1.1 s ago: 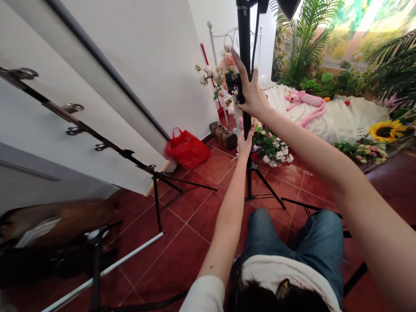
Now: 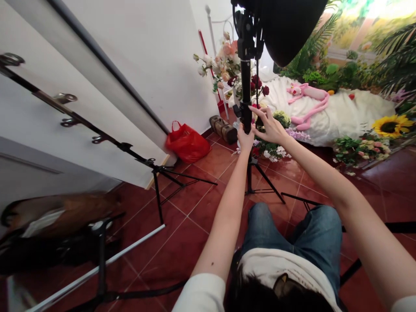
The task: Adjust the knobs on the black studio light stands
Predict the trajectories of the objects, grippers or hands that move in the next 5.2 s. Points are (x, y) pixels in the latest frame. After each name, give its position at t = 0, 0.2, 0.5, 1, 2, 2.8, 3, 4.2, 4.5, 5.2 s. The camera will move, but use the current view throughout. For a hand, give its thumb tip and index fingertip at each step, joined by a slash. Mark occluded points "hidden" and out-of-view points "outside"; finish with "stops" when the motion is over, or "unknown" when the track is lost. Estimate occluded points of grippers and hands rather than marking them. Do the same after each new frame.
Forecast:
black light stand with studio lamp: (246, 114) (247, 115) (247, 114) (246, 114) (246, 113) (246, 113) (247, 114) (280, 153) stops
left hand: (253, 124)/(250, 124) (253, 123)/(250, 124) (254, 123)/(249, 125) (253, 123)/(248, 126) (253, 123)/(248, 126) (253, 124)/(248, 126) (254, 123)/(248, 126) (278, 172)/(273, 165) (365, 192)/(363, 188) outside
right hand: (253, 130)/(250, 110) (262, 138)/(259, 125) (257, 133)/(252, 130) (255, 122)/(255, 129) (251, 122)/(258, 132) (257, 122)/(248, 131) (255, 120)/(252, 131) (379, 243)/(361, 240) (408, 259)/(378, 249) outside

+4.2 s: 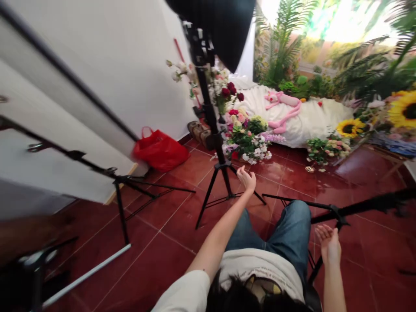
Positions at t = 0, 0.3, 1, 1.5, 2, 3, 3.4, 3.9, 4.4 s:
black light stand with yellow-marked lamp: (370, 205) (370, 205) outside outside outside outside outside outside outside
left hand: (250, 172)/(246, 166) (323, 183)/(322, 180) outside/(414, 198) outside/(415, 198) outside/(415, 199) outside/(414, 198) (407, 170)/outside unknown
right hand: (336, 227)/(324, 227) (355, 236)/(335, 232) (374, 246)/(369, 248) (414, 209)/(414, 221) (395, 205)/(403, 224) outside (406, 175)/outside (397, 174)/outside (405, 199)/outside

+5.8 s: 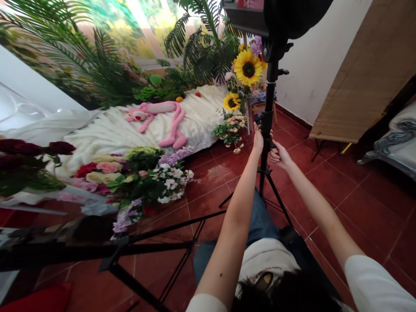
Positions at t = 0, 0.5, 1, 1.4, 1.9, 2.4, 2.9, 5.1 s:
black light stand with studio lamp: (62, 253) (62, 253) (62, 253) (62, 253) (62, 253) (62, 253) (62, 253) outside
black light stand with yellow-marked lamp: (267, 124) (266, 122) (266, 123) (265, 122) (268, 126) (217, 196) stops
right hand: (271, 137)/(278, 152) (271, 147)/(279, 149) (264, 144)/(276, 146) (267, 137)/(278, 153) (269, 137)/(277, 154) (228, 170)/(238, 180) (127, 221)/(150, 221) (26, 237)/(18, 228)

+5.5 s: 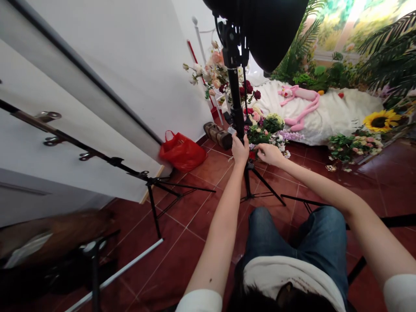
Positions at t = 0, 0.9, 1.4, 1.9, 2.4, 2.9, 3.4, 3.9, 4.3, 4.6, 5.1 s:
black light stand with studio lamp: (239, 121) (238, 119) (238, 115) (238, 115) (237, 118) (237, 120) (236, 118) (236, 120) (237, 122) (348, 167) (348, 167)
left hand: (245, 135)/(238, 131) (245, 135)/(239, 132) (244, 134)/(239, 132) (244, 135)/(239, 132) (244, 135)/(240, 133) (245, 135)/(241, 133) (245, 136)/(240, 134) (246, 136)/(240, 133) (246, 136)/(238, 132) (271, 159)/(259, 150) (396, 185)/(399, 178)
right hand: (258, 152)/(253, 147) (226, 88)/(234, 94) (249, 128)/(244, 122) (247, 130)/(244, 131) (242, 127)/(249, 129) (248, 130)/(247, 131) (250, 126)/(250, 132) (245, 129)/(253, 131) (286, 171)/(286, 169) (334, 200)/(334, 197) (389, 238)/(383, 234)

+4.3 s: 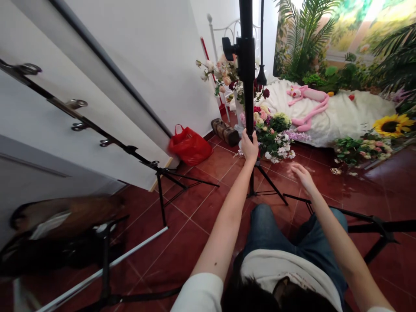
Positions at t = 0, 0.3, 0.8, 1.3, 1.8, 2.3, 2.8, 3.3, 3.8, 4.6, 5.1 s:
black light stand with studio lamp: (250, 114) (375, 166) stops
black light stand with yellow-marked lamp: (400, 226) (400, 226) (400, 226) outside outside outside outside outside outside outside outside
left hand: (254, 132)/(247, 128) (277, 155)/(266, 147) (402, 188)/(405, 181) outside outside outside outside outside outside outside outside
right hand: (291, 168)/(291, 167) (337, 200)/(337, 197) (391, 240)/(385, 236) outside outside outside outside outside outside outside outside

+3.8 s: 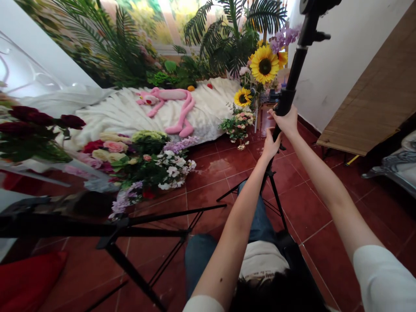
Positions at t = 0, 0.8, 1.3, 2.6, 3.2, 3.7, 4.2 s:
left hand: (282, 132)/(277, 128) (281, 128)/(282, 132) (281, 129)/(282, 132) (282, 130)/(281, 133) (281, 130)/(281, 134) (281, 131)/(281, 133) (217, 171)/(218, 172)
right hand: (267, 107)/(274, 103) (284, 109)/(291, 102) (280, 147)/(284, 153) (280, 148)/(284, 151) (274, 146)/(282, 154) (278, 143)/(279, 153) (280, 140)/(279, 151)

